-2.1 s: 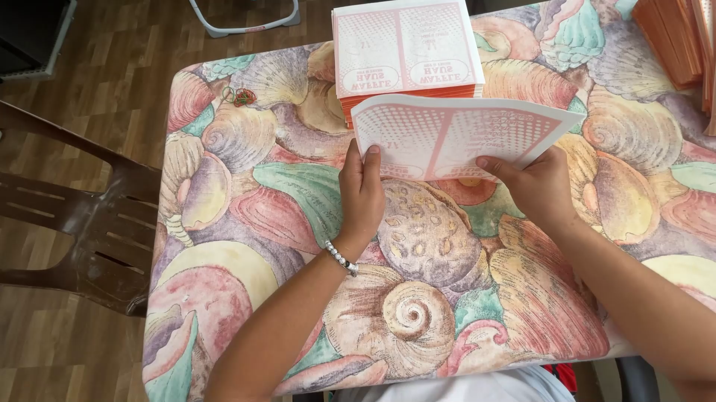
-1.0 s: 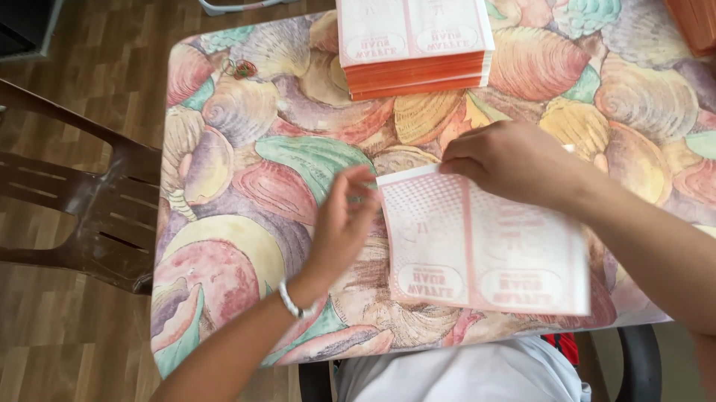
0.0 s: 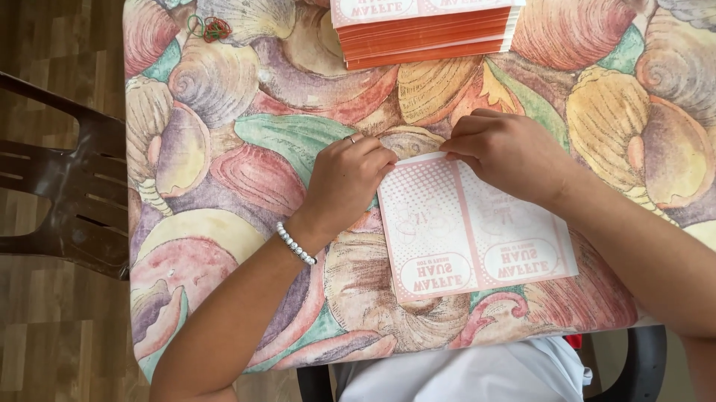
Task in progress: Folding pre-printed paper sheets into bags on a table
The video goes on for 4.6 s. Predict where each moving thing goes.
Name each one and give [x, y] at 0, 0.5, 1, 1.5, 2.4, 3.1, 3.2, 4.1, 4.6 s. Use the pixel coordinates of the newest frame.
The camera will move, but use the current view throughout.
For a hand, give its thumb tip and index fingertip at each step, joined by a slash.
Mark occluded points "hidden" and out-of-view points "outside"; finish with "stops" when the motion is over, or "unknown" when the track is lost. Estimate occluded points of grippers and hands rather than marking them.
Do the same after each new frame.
left hand: [391, 164]/[393, 164] [376, 163]/[403, 151] [391, 169]/[378, 191] [398, 161]/[388, 173] [410, 206]/[420, 167] [413, 194]/[432, 160] [413, 193]/[432, 158] [407, 202]/[424, 178] [468, 192]/[456, 156]
right hand: [449, 153]/[452, 152] [466, 166]/[437, 154] [467, 172]/[438, 162] [460, 170]/[424, 159] [465, 170]/[461, 173] [554, 158]/[534, 154] [563, 158]/[551, 152] [455, 189]/[452, 193] [538, 159]/[534, 158]

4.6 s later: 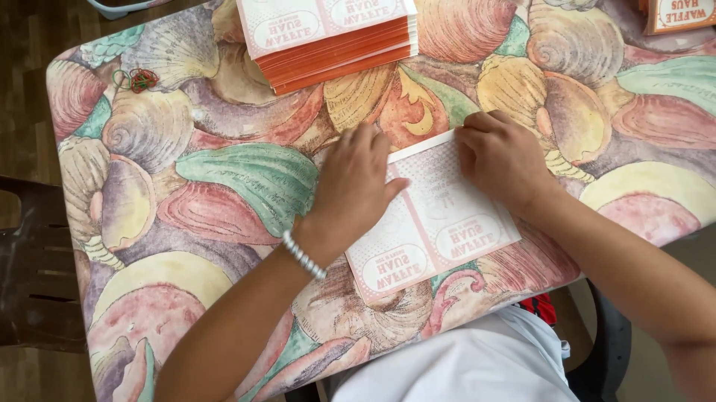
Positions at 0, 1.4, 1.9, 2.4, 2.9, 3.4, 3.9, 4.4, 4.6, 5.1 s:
printed Waffle Haus paper bag sheet: [420, 214] [419, 142] [409, 220] [382, 202] stops
left hand: [405, 184]/[387, 153] [373, 144]/[377, 153] [269, 185]/[278, 180] [324, 206]/[303, 165] [323, 206]/[302, 156] [323, 208]/[294, 145] [324, 208]/[300, 157] [326, 201]/[305, 150] stops
right hand: [462, 142]/[459, 142] [307, 110]/[308, 67] [321, 136]/[321, 137] [311, 152]/[308, 146] [315, 149]/[315, 144] [323, 155]/[323, 154] [337, 159]/[341, 160] [337, 159]/[340, 156] [336, 157]/[343, 156] [342, 159]/[323, 153]

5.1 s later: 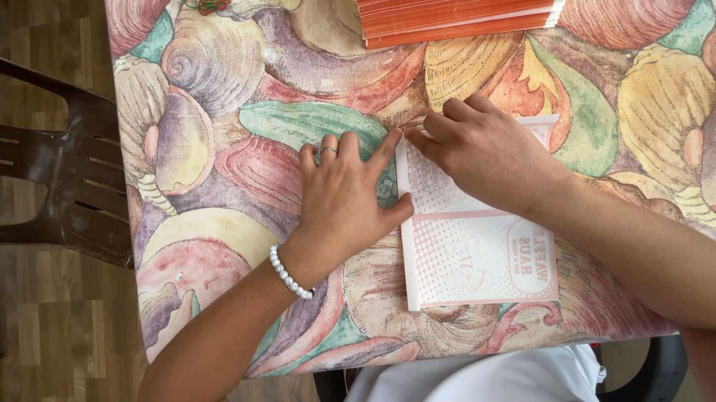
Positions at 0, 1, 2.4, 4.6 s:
left hand: [410, 197]/[396, 129] [430, 190]/[428, 126] [428, 190]/[442, 126] outside
right hand: [436, 147]/[414, 134] [542, 137]/[494, 115] [546, 138]/[537, 149] [544, 147]/[539, 153]

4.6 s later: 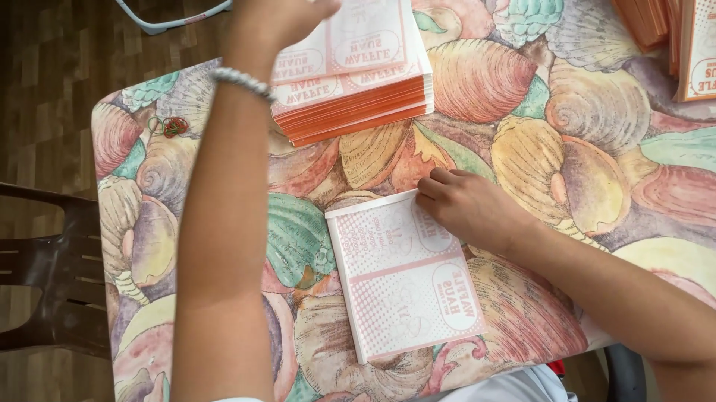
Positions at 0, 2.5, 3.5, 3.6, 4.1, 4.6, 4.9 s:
loose printed Waffle Haus paper sheet: [341, 31] [344, 42] [342, 44] [341, 55] stops
left hand: [338, 6]/[316, 13] [380, 56]/[356, 4] [382, 65]/[347, 6] [368, 73]/outside [327, 122]/[266, 74] [331, 193]/[333, 162] [327, 225]/[343, 214]

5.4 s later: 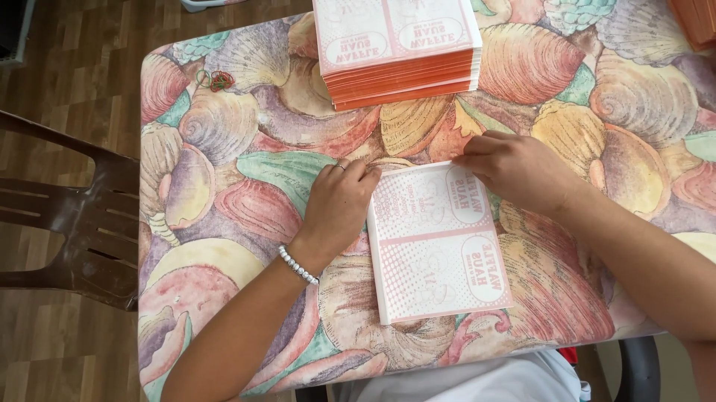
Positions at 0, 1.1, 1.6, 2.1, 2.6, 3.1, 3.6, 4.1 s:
printed Waffle Haus paper bag sheet: [436, 238] [438, 235] [439, 236] [438, 238] [438, 224] [475, 159] [458, 201] [421, 198]
left hand: [364, 184]/[379, 174] [397, 199]/[406, 168] [394, 200]/[419, 165] [389, 197]/[406, 174] [389, 182]/[383, 176] [401, 174]/[409, 164] [386, 172]/[396, 164] [377, 150]/[379, 134]
right hand: [472, 166]/[463, 167] [463, 175]/[450, 169] [474, 173]/[466, 172] [463, 176]/[453, 176] [479, 164]/[486, 114] [499, 164]/[495, 145] [514, 179]/[501, 165] [539, 202]/[527, 120]

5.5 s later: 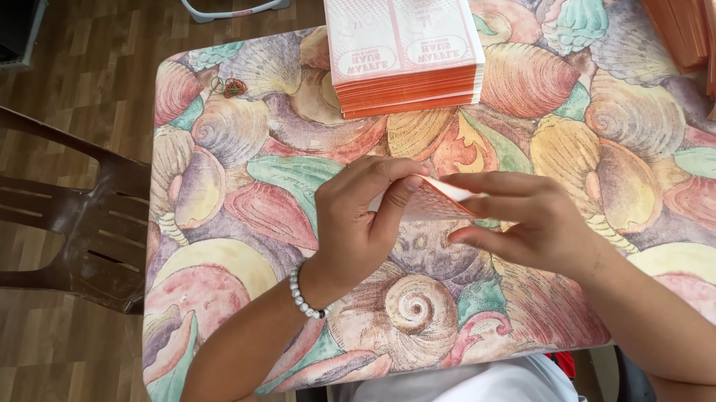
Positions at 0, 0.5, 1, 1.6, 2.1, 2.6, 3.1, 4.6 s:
printed Waffle Haus paper bag sheet: [431, 201] [446, 204] [449, 203] [459, 211] [458, 184] [472, 177] [464, 195] [470, 195]
left hand: [414, 176]/[424, 170] [407, 180]/[409, 173] [412, 179]/[415, 176] [418, 184]/[418, 182] [409, 169]/[410, 161] [408, 184]/[396, 171] [420, 217]/[433, 189] [427, 223]/[436, 179]
right hand: [458, 243]/[463, 216] [488, 222]/[496, 150] [497, 204]/[498, 187] [518, 199]/[534, 189] [419, 214]/[439, 189] [435, 204]/[439, 209] [455, 232]/[449, 231] [503, 203]/[491, 191]

